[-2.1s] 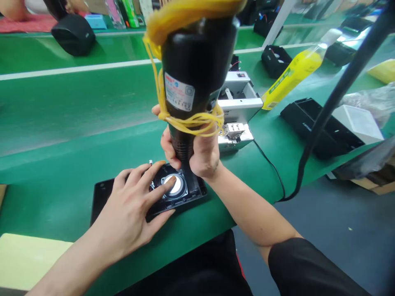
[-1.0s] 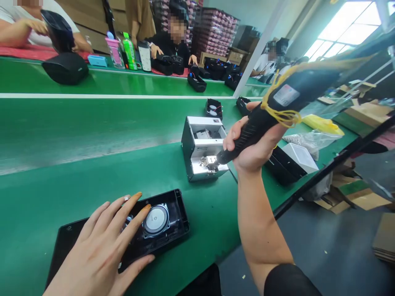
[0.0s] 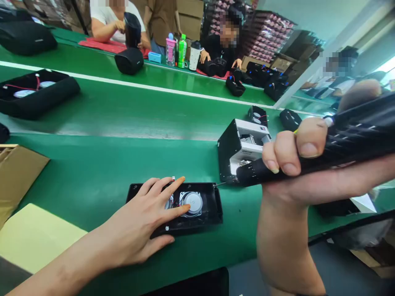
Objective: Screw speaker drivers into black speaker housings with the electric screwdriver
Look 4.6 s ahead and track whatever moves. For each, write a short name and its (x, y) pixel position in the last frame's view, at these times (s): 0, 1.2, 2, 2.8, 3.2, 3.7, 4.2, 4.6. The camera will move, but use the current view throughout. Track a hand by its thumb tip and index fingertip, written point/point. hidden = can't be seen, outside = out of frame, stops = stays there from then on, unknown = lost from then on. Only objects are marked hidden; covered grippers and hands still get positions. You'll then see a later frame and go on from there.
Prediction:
black electric screwdriver with yellow bands: (346, 138) (216, 138) (206, 142) (196, 146) (196, 146) (246, 136) (373, 132) (357, 142)
left hand: (169, 231)/(191, 209) (174, 228)/(190, 205) (175, 227)/(192, 205) (176, 227)/(191, 204) (176, 227)/(191, 205) (173, 229)/(191, 207) (179, 220)/(201, 204) (159, 207)/(169, 192)

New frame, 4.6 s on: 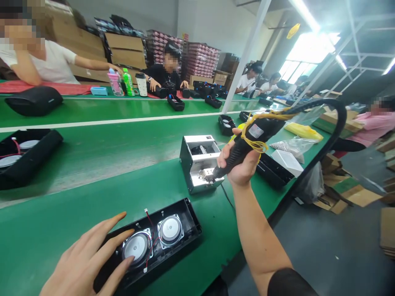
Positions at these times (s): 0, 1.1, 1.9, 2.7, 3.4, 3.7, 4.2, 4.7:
black electric screwdriver with yellow bands: (249, 141) (146, 167) (132, 180) (126, 181) (111, 196) (210, 154) (246, 140) (258, 144)
left hand: (124, 256)/(133, 233) (139, 258)/(140, 234) (140, 258)/(140, 236) (138, 258)/(140, 235) (139, 257)/(139, 235) (140, 257)/(141, 233) (135, 260)/(137, 232) (130, 257)/(125, 223)
right hand: (261, 147)/(231, 133) (158, 170)/(132, 179) (135, 180)/(129, 198) (126, 202)/(119, 201) (125, 217)/(122, 213) (223, 153)/(182, 144) (258, 144)/(230, 136) (274, 147)/(240, 140)

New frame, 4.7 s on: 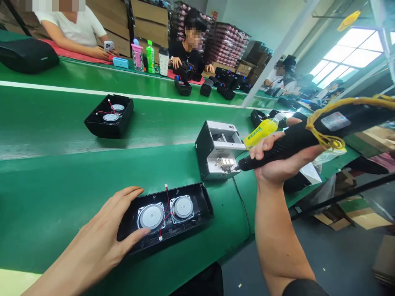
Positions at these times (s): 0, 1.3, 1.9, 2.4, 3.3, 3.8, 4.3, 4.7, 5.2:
black electric screwdriver with yellow bands: (305, 136) (314, 136) (115, 124) (117, 141) (111, 156) (104, 161) (317, 119) (290, 126) (309, 139)
left hand: (144, 223)/(142, 192) (144, 221)/(141, 192) (148, 225)/(139, 195) (150, 223)/(137, 204) (147, 223)/(135, 205) (145, 224)/(134, 205) (164, 227)/(171, 202) (173, 227)/(186, 203) (170, 224)/(186, 202)
right hand: (329, 140)/(280, 129) (357, 144)/(287, 119) (130, 116)/(89, 109) (138, 147)/(102, 135) (117, 169)/(95, 161) (104, 177)/(94, 172) (352, 125)/(292, 111) (309, 131)/(269, 120) (338, 145)/(287, 122)

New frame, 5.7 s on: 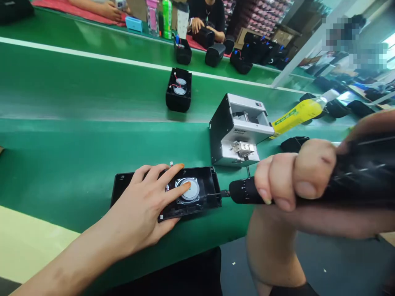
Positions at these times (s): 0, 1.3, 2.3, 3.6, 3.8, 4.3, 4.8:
black electric screwdriver with yellow bands: (358, 173) (264, 198) outside (247, 175) (215, 191) (208, 187) (210, 210)

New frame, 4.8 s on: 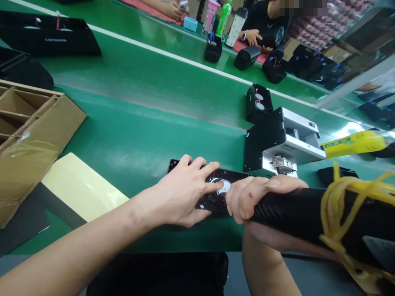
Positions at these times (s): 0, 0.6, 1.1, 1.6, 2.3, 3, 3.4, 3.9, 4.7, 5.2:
black electric screwdriver with yellow bands: (324, 215) outside outside outside outside outside outside outside (334, 192) (321, 205)
left hand: (212, 210)/(221, 188) (209, 209)/(224, 186) (202, 199)/(224, 186) (201, 199)/(224, 187) (199, 199)/(224, 186) (200, 198)/(225, 186) (196, 206)/(218, 184) (191, 202)/(202, 187) (192, 205)/(204, 187) (193, 207)/(206, 186)

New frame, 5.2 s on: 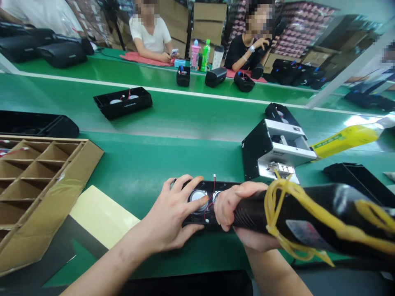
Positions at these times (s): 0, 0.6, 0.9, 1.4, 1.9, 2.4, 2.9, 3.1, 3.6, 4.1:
black electric screwdriver with yellow bands: (288, 202) (277, 216) hidden outside outside hidden (235, 170) (227, 168) (222, 169) (215, 195)
left hand: (200, 222)/(210, 200) (201, 221)/(210, 201) (194, 211)/(208, 198) (193, 210)/(206, 197) (184, 214)/(198, 196) (191, 221)/(198, 200) (193, 223)/(196, 205) (192, 223)/(196, 205) (193, 223)/(195, 205) (194, 226)/(192, 213)

